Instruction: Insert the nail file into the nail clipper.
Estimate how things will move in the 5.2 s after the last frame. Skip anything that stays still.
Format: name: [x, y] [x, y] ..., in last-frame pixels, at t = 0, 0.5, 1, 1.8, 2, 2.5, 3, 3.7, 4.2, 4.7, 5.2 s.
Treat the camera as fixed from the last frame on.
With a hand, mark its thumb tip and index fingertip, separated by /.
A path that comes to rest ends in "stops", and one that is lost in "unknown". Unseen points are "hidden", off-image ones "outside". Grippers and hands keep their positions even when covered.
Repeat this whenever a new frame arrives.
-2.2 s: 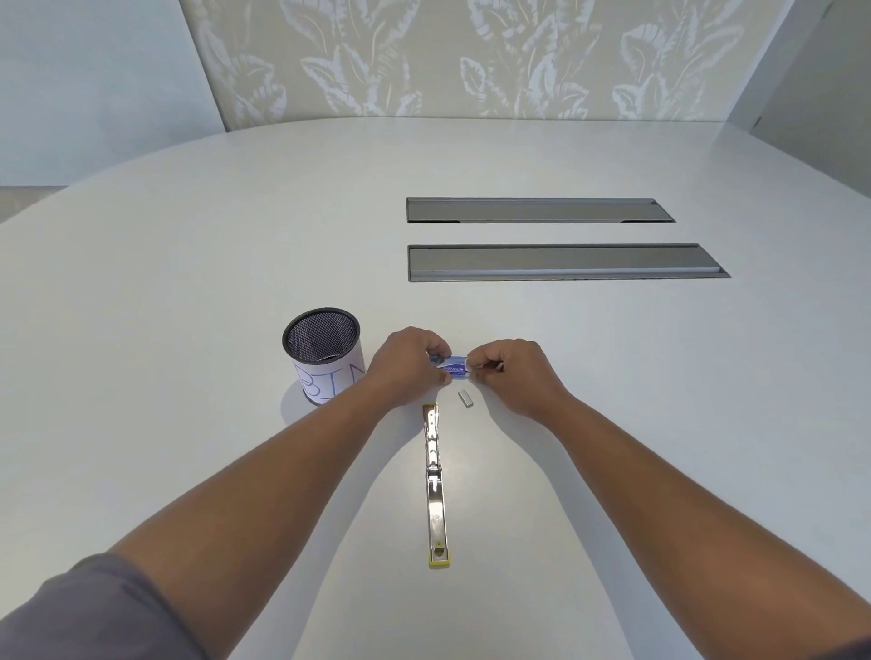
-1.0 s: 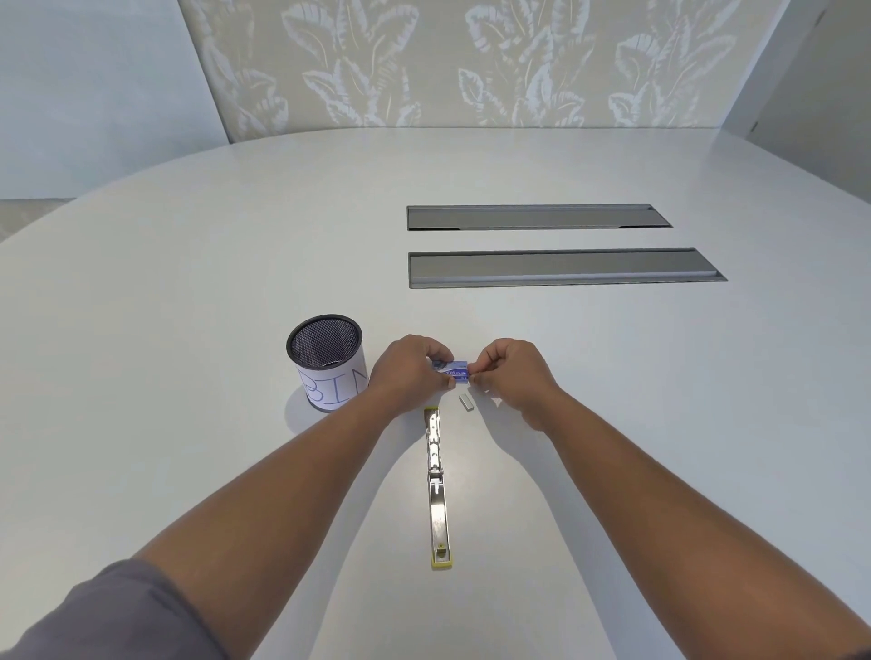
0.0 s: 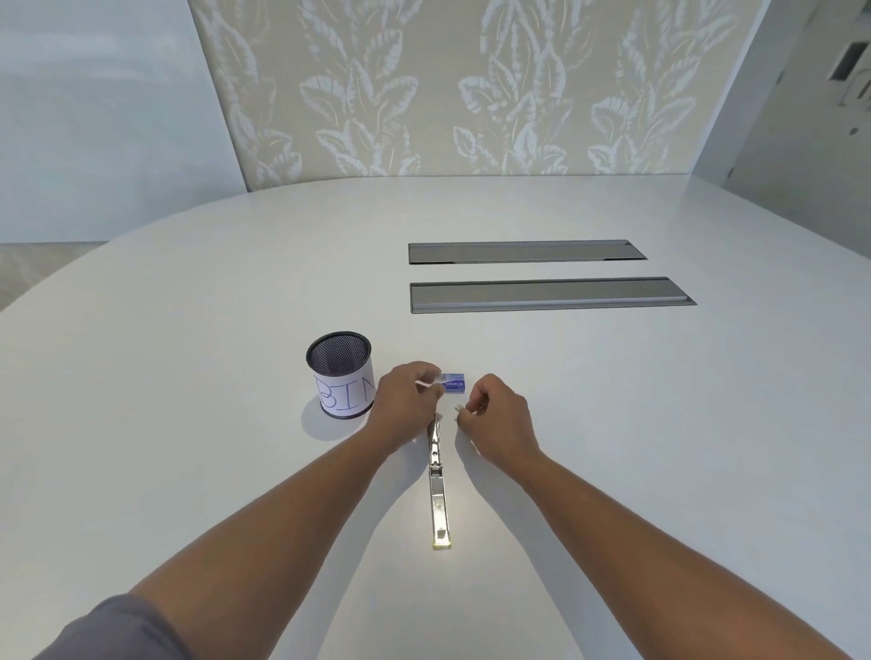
left hand: [437, 386]/[439, 375] [434, 401]/[436, 397] [404, 418]/[428, 416] [412, 423]/[430, 417] [407, 425]/[430, 421] [407, 427]/[431, 421] [413, 414]/[416, 400] [431, 426]/[442, 425] [421, 424]/[440, 423] [429, 421]/[448, 425] [440, 452]/[437, 415]
right hand: [468, 416]/[476, 410] [449, 422]/[448, 408] [429, 450]/[428, 423] [445, 454]/[437, 442] [448, 452]/[434, 445] [443, 466]/[439, 463] [437, 467]/[441, 459] stops

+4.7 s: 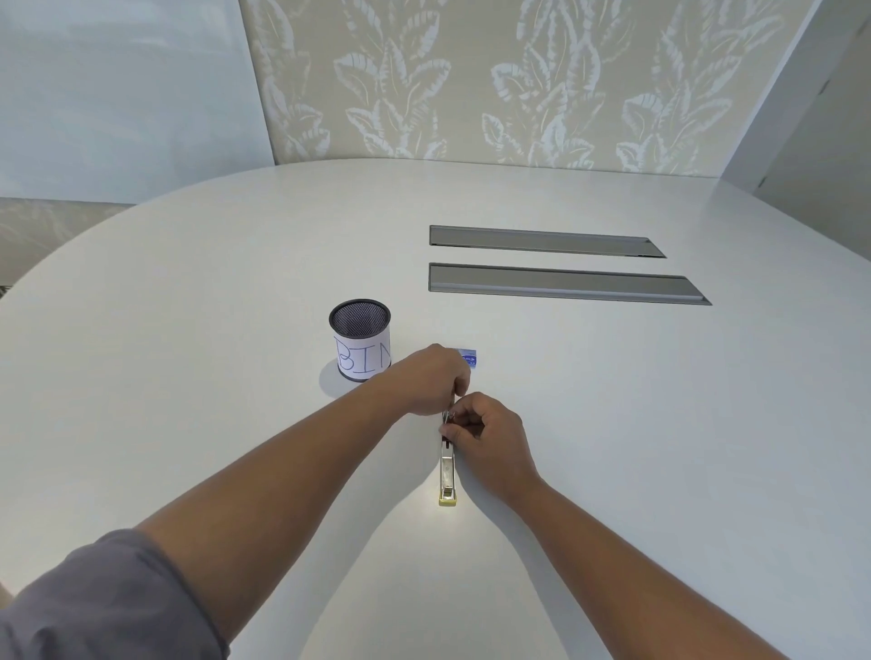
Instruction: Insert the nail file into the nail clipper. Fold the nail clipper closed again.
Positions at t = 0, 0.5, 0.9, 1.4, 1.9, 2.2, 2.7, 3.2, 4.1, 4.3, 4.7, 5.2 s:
yellow and silver stapler: [448, 448] [447, 446] [447, 446] [447, 445] [448, 448] [448, 449] [459, 432] [444, 392] [454, 368] [452, 372] [449, 384] [445, 398]
left hand: [441, 388]/[458, 394] [448, 419]/[448, 385] [442, 402]/[445, 391] [439, 395]/[441, 393] [439, 398]/[443, 391] [441, 394]/[444, 393] [455, 382]/[443, 380] [441, 362]/[426, 348] [447, 359]/[448, 352] [429, 337]/[451, 353] [433, 329]/[435, 373] [437, 348]/[430, 386]
right hand: [447, 432]/[452, 421] [447, 433]/[452, 422] [446, 431]/[451, 420] [457, 421]/[451, 414] [451, 406]/[442, 409] [435, 422]/[447, 388] [451, 428]/[458, 379] [438, 418]/[459, 369] [464, 361]/[453, 339] [456, 372]/[458, 345] [434, 393]/[448, 403] [438, 404]/[459, 421]

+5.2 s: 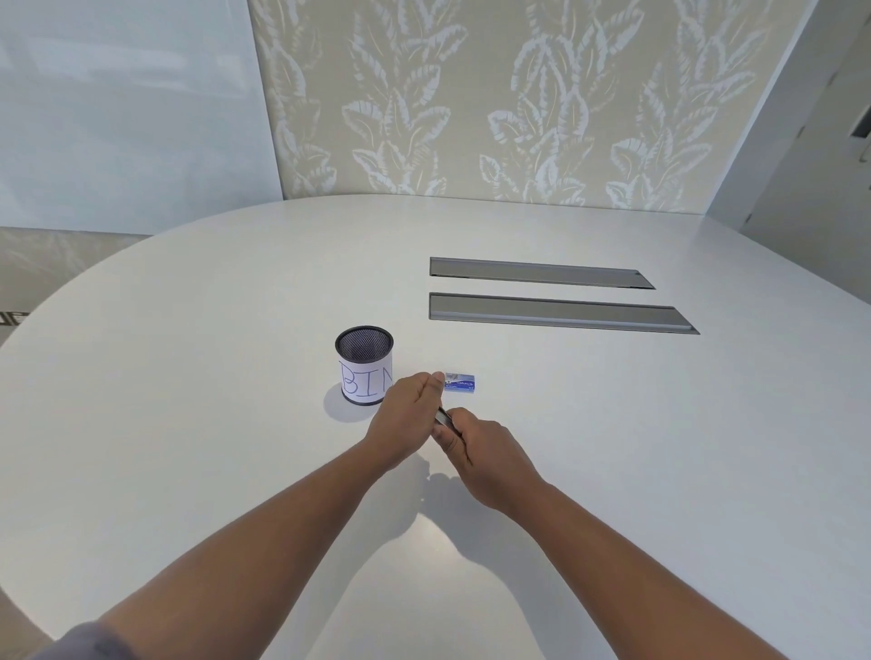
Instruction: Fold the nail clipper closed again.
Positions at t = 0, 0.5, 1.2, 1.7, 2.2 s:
yellow and silver stapler: [445, 419] [453, 419] [447, 423] [443, 436] [442, 437]
left hand: [438, 372]/[431, 408] [447, 378]/[440, 403] [427, 433]/[439, 400] [422, 456]/[428, 404] [423, 460]/[430, 401]
right hand: [438, 425]/[458, 442] [450, 429]/[457, 424] [466, 432]/[455, 418] [472, 445]/[465, 415] [471, 447]/[467, 415]

